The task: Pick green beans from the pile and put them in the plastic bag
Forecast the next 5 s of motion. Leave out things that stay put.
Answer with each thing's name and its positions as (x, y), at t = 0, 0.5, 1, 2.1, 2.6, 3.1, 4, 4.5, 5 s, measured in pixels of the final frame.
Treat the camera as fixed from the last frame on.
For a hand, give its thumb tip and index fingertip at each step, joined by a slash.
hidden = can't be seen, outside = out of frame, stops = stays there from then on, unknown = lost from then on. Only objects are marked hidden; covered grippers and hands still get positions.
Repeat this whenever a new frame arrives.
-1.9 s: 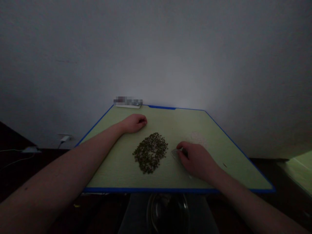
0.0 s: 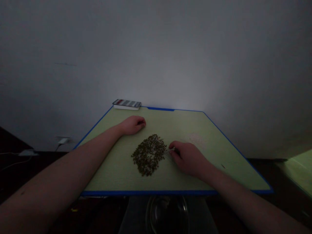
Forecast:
clear plastic scraper: (172, 155) (177, 157) (177, 157) (177, 158) (175, 155) (183, 145) (184, 137) (169, 142) (175, 151)
right hand: (172, 151)/(169, 150) (178, 151)/(176, 151) (178, 151)/(175, 151) (178, 150)/(176, 149) (178, 149)/(175, 149) (185, 140)/(184, 141) (186, 132)/(185, 133) (172, 138)/(166, 140) (177, 147)/(174, 149)

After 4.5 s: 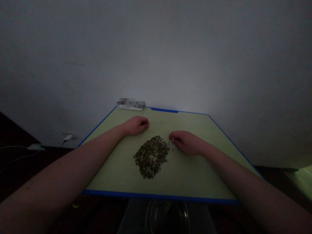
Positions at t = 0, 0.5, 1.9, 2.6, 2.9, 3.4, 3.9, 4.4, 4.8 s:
clear plastic scraper: (173, 144) (178, 154) (177, 151) (175, 153) (174, 152) (175, 151) (174, 151) (178, 148) (176, 143)
right hand: (175, 141)/(169, 142) (180, 150)/(177, 152) (179, 147)/(177, 147) (178, 150)/(175, 150) (177, 148)/(175, 148) (178, 148)/(175, 147) (177, 148)/(175, 148) (180, 143)/(179, 145) (178, 137)/(177, 138)

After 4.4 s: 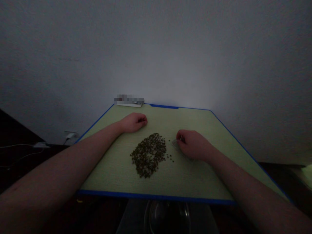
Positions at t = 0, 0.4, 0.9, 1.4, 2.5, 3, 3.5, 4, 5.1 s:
clear plastic scraper: (177, 146) (176, 140) (177, 142) (173, 147) (176, 144) (172, 143) (172, 147) (173, 150) (171, 156)
right hand: (180, 141)/(178, 142) (178, 134)/(176, 135) (178, 138)/(176, 138) (175, 143)/(173, 144) (178, 139)/(176, 140) (175, 138)/(170, 139) (174, 144)/(170, 145) (174, 146)/(170, 147) (172, 152)/(166, 154)

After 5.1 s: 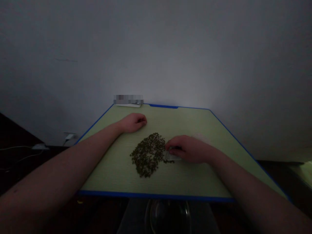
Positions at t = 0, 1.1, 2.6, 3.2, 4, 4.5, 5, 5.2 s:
clear plastic scraper: (171, 155) (176, 157) (177, 155) (179, 148) (185, 146) (180, 146) (187, 139) (194, 138)
right hand: (172, 152)/(166, 153) (176, 153)/(174, 155) (178, 150)/(175, 150) (180, 143)/(178, 144) (186, 142)/(184, 143) (180, 143)/(179, 143) (188, 132)/(188, 133) (196, 132)/(196, 133)

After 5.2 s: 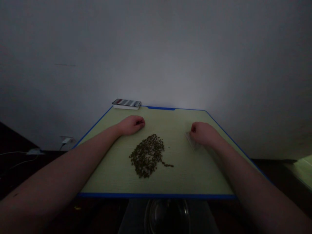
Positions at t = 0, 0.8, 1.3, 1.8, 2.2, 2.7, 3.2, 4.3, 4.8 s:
clear plastic scraper: (192, 138) (191, 137) (173, 138) (173, 141) (173, 143) (173, 145) (174, 145) (171, 145) (168, 150)
left hand: (144, 126)/(143, 127) (144, 124)/(143, 126) (143, 123)/(142, 125) (136, 115)/(133, 107) (135, 114)/(130, 104) (137, 115)/(130, 102) (137, 118)/(135, 118) (145, 123)/(142, 124) (144, 123)/(141, 124)
right hand: (193, 133)/(193, 133) (190, 130)/(190, 131) (175, 134)/(169, 134) (175, 138)/(169, 138) (177, 139)/(170, 140) (177, 141)/(170, 141) (178, 142)/(171, 142) (174, 142)/(168, 143) (170, 147)/(164, 148)

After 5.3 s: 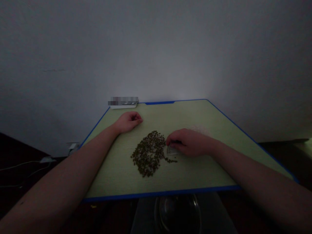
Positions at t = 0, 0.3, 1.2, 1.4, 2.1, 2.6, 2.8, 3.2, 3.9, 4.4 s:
clear plastic scraper: (172, 149) (170, 153) (174, 170) (180, 182) (167, 164) (174, 189) (188, 189) (208, 162) (184, 142) (170, 133)
small bunch of green mung beans: (171, 161) (171, 160) (174, 176) (179, 188) hidden hidden hidden hidden hidden hidden
right hand: (174, 146)/(167, 148) (171, 148)/(164, 150) (174, 164)/(168, 167) (180, 173)/(175, 178) (168, 159)/(162, 161) (175, 184)/(169, 189) (189, 182)/(182, 181) (214, 159)/(206, 147) (188, 139)/(179, 132) (172, 134)/(167, 129)

